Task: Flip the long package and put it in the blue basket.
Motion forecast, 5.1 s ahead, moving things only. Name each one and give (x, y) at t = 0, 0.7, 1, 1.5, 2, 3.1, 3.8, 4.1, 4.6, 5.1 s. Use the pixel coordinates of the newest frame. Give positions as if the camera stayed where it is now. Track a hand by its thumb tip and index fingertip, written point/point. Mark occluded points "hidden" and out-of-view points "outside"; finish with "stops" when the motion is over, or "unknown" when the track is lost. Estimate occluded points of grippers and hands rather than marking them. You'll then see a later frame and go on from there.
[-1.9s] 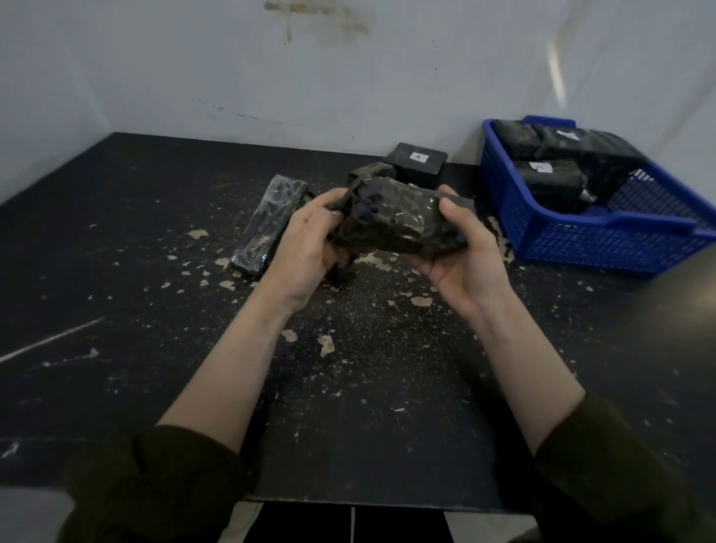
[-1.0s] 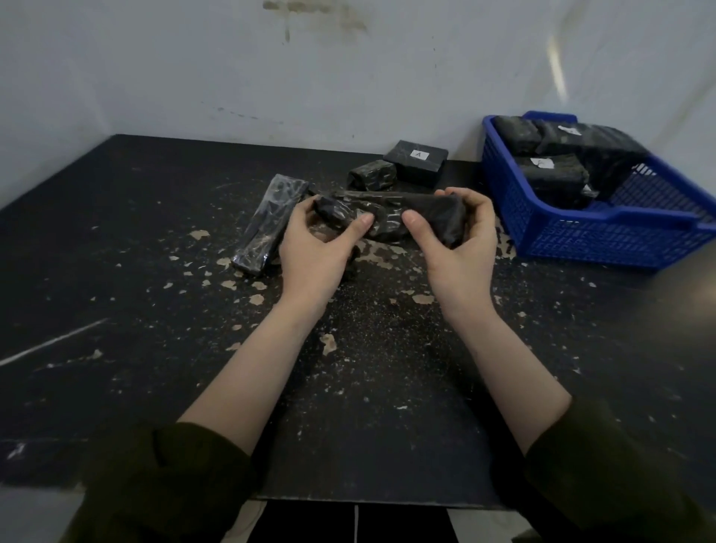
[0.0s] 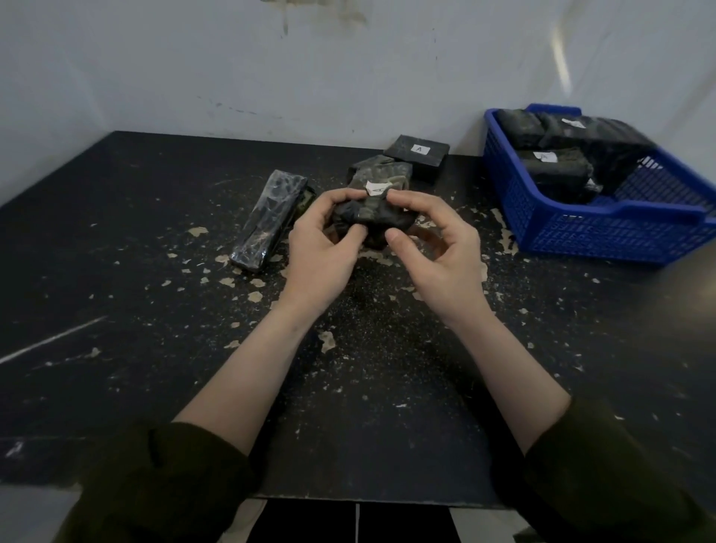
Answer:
wide long black wrapped package: (377, 198) (386, 205) (380, 217) (379, 214) (399, 197) (389, 189) (411, 208) (390, 211) (386, 219) (529, 200)
left hand: (362, 225)/(367, 196) (355, 199)/(341, 187) (365, 213)/(340, 201) (368, 206)/(339, 196) (392, 222)/(367, 194) (371, 228)/(366, 187) (399, 241)/(385, 199) (311, 178)/(341, 190) (366, 217)/(351, 205) (471, 233)/(471, 173)
right hand: (393, 229)/(394, 195) (404, 221)/(435, 186) (395, 224)/(419, 209) (418, 212)/(420, 203) (393, 227)/(422, 178) (418, 208)/(430, 183) (450, 190)/(459, 186) (408, 208)/(446, 192) (404, 227)/(432, 194) (583, 182)/(573, 176)

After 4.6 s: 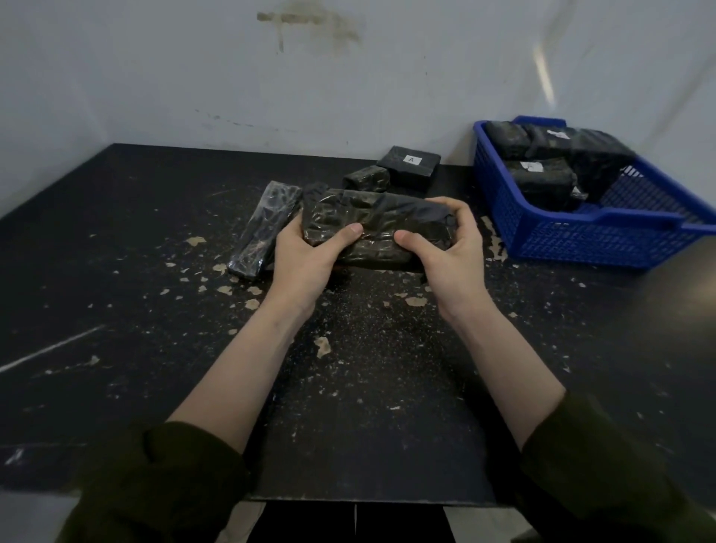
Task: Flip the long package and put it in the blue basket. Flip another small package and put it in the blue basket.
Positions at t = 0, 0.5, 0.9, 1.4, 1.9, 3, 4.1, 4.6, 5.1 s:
wide long black wrapped package: (378, 227) (505, 209) (675, 168) (675, 127) (591, 200) (558, 208) stops
small black wrapped package labeled A: (333, 268) (333, 268) (333, 268) (333, 268) (333, 268) (333, 268) (349, 251) (359, 233) (356, 245)
left hand: (359, 226)/(344, 215) (460, 241)/(458, 183) (627, 161)/(607, 173) (633, 116)/(607, 128) (535, 149)/(520, 137) (326, 189)/(322, 176) (345, 229)/(345, 227) (351, 237)/(352, 232) (350, 240)/(350, 242)
right hand: (395, 235)/(422, 204) (562, 192)/(554, 186) (690, 189)/(703, 167) (699, 131)/outside (622, 191)/(633, 192) (381, 209)/(386, 201) (366, 240)/(370, 231) (381, 238)/(381, 226) (370, 245)/(370, 241)

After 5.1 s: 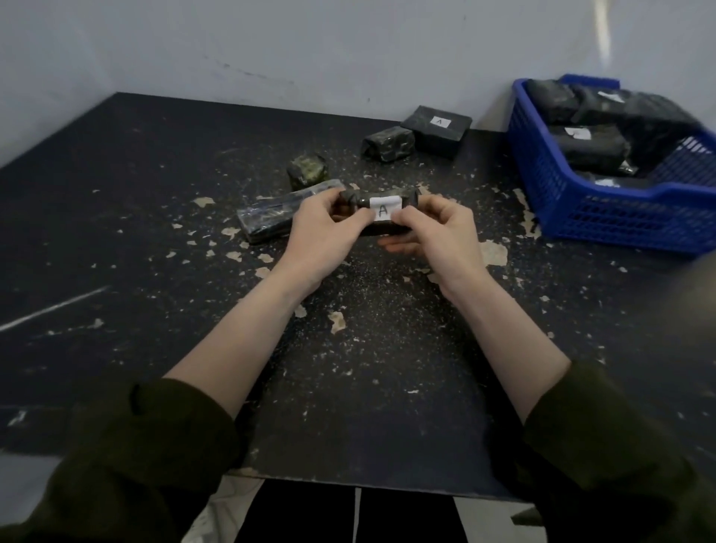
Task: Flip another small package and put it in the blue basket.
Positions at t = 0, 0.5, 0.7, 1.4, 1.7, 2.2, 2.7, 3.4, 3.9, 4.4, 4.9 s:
small black wrapped package labeled A: (380, 213) (380, 204) (382, 208) (384, 204) (386, 201) (384, 204) (377, 201) (382, 206) (381, 193) (382, 200) (393, 187)
left hand: (370, 208)/(371, 210) (364, 203)/(362, 190) (369, 206)/(364, 188) (370, 205)/(372, 188) (371, 210)/(369, 183) (367, 205)/(365, 179) (367, 195)/(371, 184) (372, 207)/(368, 182) (381, 196)/(363, 174) (377, 199)/(363, 178) (361, 189)/(387, 191)
right hand: (393, 214)/(393, 210) (386, 226)/(393, 186) (389, 213)/(389, 193) (388, 223)/(393, 191) (398, 207)/(398, 180) (390, 212)/(394, 195) (384, 228)/(386, 185) (391, 211)/(393, 189) (393, 210)/(391, 183) (390, 210)/(390, 192) (405, 190)/(402, 186)

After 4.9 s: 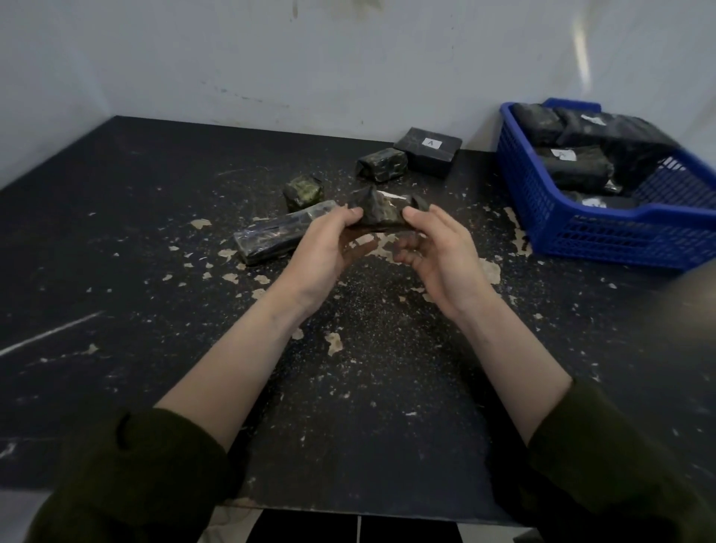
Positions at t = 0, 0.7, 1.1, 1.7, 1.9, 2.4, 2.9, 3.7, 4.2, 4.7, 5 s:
small black wrapped package labeled A: (387, 209) (380, 225) (382, 222) (369, 219) (367, 219) (374, 217) (383, 204) (386, 225) (389, 228) (609, 194) (701, 164)
left hand: (356, 212)/(382, 213) (370, 230)/(370, 209) (377, 229)/(363, 203) (384, 225)/(360, 202) (380, 227)/(360, 201) (371, 219)/(364, 211) (347, 205)/(378, 201) (368, 230)/(371, 220) (379, 233)/(374, 209) (565, 216)/(580, 164) (650, 186)/(675, 128)
right hand: (399, 213)/(396, 208) (387, 231)/(399, 215) (391, 229)/(407, 214) (391, 227)/(389, 202) (389, 227)/(386, 207) (395, 222)/(389, 210) (383, 223)/(394, 196) (397, 216)/(393, 234) (397, 241)/(393, 212) (634, 214)/(627, 189) (702, 192)/(709, 165)

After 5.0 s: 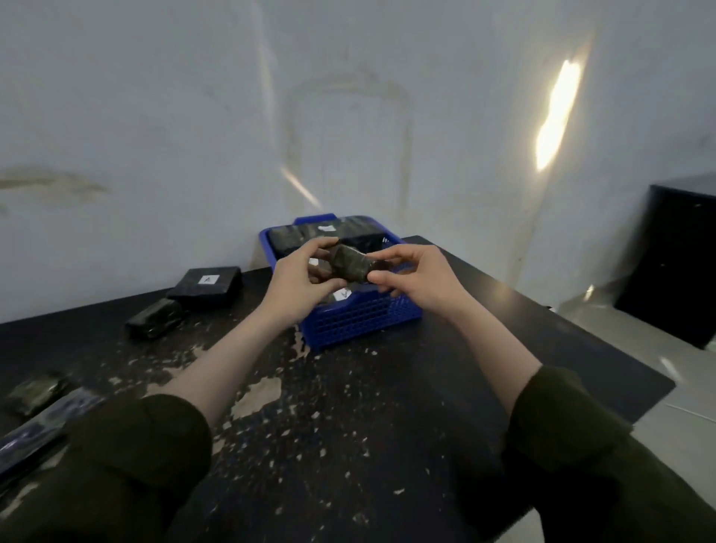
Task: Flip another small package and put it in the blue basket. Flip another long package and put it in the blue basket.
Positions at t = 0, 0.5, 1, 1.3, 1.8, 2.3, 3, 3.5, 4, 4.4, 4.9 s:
small black wrapped package labeled A: (355, 264) (377, 268) (375, 266) (373, 266) (371, 268) stops
slim long shiny wrapped package: (28, 439) (28, 439) (28, 439) (28, 439) (28, 439) (28, 439) (48, 429) (89, 381) (127, 389) (131, 396) (130, 397)
left hand: (344, 281)/(339, 240) (336, 274)/(316, 256) (333, 272)/(319, 268) (329, 272)/(312, 256) (330, 270)/(301, 253) (131, 323)/(114, 304) outside outside (50, 427)/(36, 416) (59, 435)/(39, 420) (55, 428)/(35, 420)
right hand: (370, 278)/(367, 260) (386, 255)/(385, 260) (383, 272)/(384, 269) (384, 271)/(379, 268) (390, 270)/(373, 271) (233, 300)/(210, 297) (52, 437)/(26, 415) (85, 385)/(88, 367) (80, 413)/(117, 371) (75, 421)/(112, 391) (76, 410)/(108, 392)

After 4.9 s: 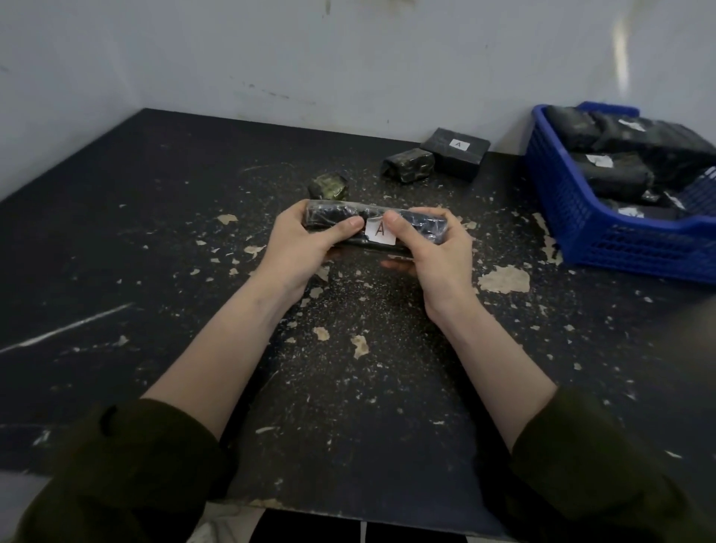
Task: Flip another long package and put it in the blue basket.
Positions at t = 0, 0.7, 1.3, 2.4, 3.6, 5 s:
slim long shiny wrapped package: (376, 227) (370, 216) (373, 214) (381, 220) (374, 211) (378, 198)
left hand: (360, 223)/(346, 210) (347, 203)/(337, 198) (362, 213)/(334, 184) (363, 222)/(346, 197) (356, 210)/(342, 196) (384, 215)/(363, 184)
right hand: (385, 215)/(404, 212) (400, 216)/(403, 202) (384, 220)/(401, 193) (394, 219)/(418, 190) (388, 227)/(408, 198) (364, 251)/(389, 193)

